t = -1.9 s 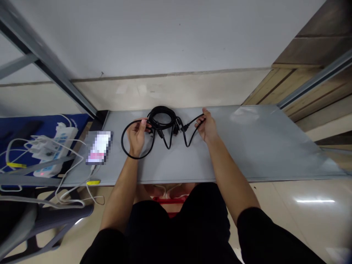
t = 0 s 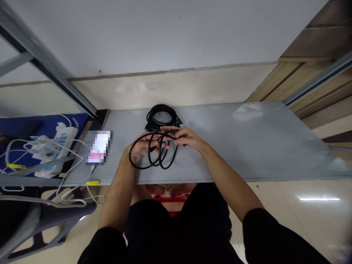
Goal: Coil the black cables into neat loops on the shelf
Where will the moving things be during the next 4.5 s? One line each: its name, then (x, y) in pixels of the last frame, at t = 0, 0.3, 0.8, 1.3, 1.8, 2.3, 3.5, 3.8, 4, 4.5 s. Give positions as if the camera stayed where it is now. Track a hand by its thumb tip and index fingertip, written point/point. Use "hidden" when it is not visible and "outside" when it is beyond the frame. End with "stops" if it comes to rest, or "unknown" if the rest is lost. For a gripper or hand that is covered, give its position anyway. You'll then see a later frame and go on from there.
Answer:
black cable: (155, 150) (162, 151) (169, 128) (168, 134) (174, 135) (173, 140) (164, 140) (165, 141) (166, 136) (170, 132)
left hand: (160, 144)/(166, 140) (159, 143)/(165, 140) (148, 124)/(153, 120) (160, 130)/(158, 129) (161, 130)/(165, 131) (163, 128)/(164, 136) (161, 124)/(163, 124) (162, 123)/(165, 124) (158, 122)/(159, 117) (155, 118)/(164, 129)
right hand: (172, 143)/(176, 145) (178, 138)/(182, 143) (196, 120)/(195, 129) (180, 123)/(182, 132) (179, 120)/(185, 119) (172, 127)/(175, 132) (171, 129)/(173, 131) (167, 129)/(166, 125) (171, 122)/(169, 121) (180, 113)/(177, 124)

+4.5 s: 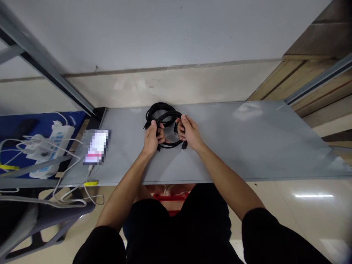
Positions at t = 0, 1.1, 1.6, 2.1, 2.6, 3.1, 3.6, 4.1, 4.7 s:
black cable: (170, 131) (171, 140) (174, 142) (178, 141) (179, 132) (175, 136) (173, 139) (173, 144) (187, 133)
left hand: (154, 117)/(163, 128) (162, 121)/(164, 132) (166, 122)/(164, 137) (173, 132)/(168, 140) (169, 127)/(173, 128) (168, 129)/(167, 124) (164, 131)/(166, 124) (170, 133)/(169, 128) (166, 127)/(166, 126)
right hand: (181, 112)/(177, 123) (173, 117)/(181, 131) (173, 121)/(180, 131) (175, 123)/(176, 128) (183, 112)/(187, 121) (174, 121)/(172, 120) (172, 126)/(169, 124) (172, 132)/(169, 127) (188, 120)/(187, 118)

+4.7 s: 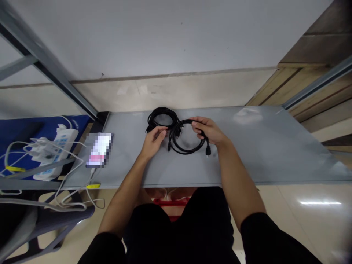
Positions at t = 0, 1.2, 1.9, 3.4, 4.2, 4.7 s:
black cable: (188, 136) (198, 120) stops
black cable: (163, 118) (163, 118) (163, 118) (162, 120) (172, 105) (152, 128)
left hand: (167, 131)/(168, 130) (165, 131)/(167, 133) (166, 133)/(168, 135) (160, 131)/(164, 131) (157, 127)/(158, 128) (151, 122)/(149, 118)
right hand: (189, 125)/(187, 122) (193, 120)/(191, 119) (189, 126)/(187, 127) (170, 133)/(168, 127) (182, 118)/(179, 112) (167, 139)/(166, 134)

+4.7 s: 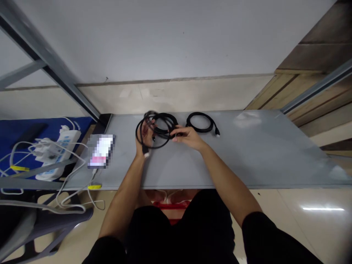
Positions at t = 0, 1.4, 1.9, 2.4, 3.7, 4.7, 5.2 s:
black cable: (154, 130) (159, 144) (160, 142) (161, 141) (161, 140) (160, 144) (159, 144)
left hand: (153, 125)/(150, 120) (162, 131)/(159, 128) (151, 125)/(154, 126) (146, 123)/(149, 123) (127, 118)/(132, 124) (153, 123)/(153, 127) (168, 139)/(164, 132)
right hand: (169, 140)/(167, 136) (176, 127)/(170, 120) (183, 121)/(179, 120) (192, 115)/(189, 114) unknown

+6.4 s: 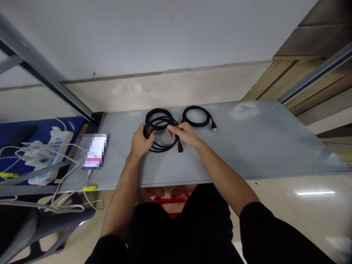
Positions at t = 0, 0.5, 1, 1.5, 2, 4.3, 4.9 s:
black cable: (162, 135) (160, 130) (172, 128) (168, 142) (165, 143) (171, 130) (198, 112)
right hand: (166, 127)/(174, 139) (177, 116)/(180, 125) (178, 113)/(179, 112) (166, 127)/(167, 127) (165, 126)/(163, 127) (177, 113)/(175, 113) (204, 97)/(202, 101)

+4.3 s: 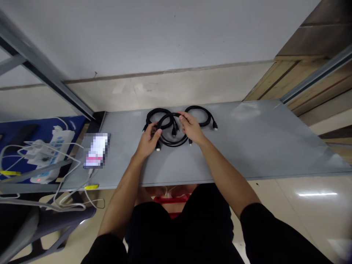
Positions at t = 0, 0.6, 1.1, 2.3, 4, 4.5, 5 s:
black cable: (172, 130) (198, 111) stops
black cable: (161, 118) (161, 118) (161, 118) (173, 125) (164, 142) (161, 141) (158, 138)
left hand: (161, 128)/(159, 124) (158, 128)/(159, 128) (154, 129)/(158, 128) (164, 136)/(165, 130) unknown
right hand: (178, 112)/(175, 113) (205, 96)/(203, 100) (204, 111)/(202, 109) (178, 112)/(176, 107) (162, 129)/(156, 127) (164, 126)/(161, 126) (168, 123)/(166, 122)

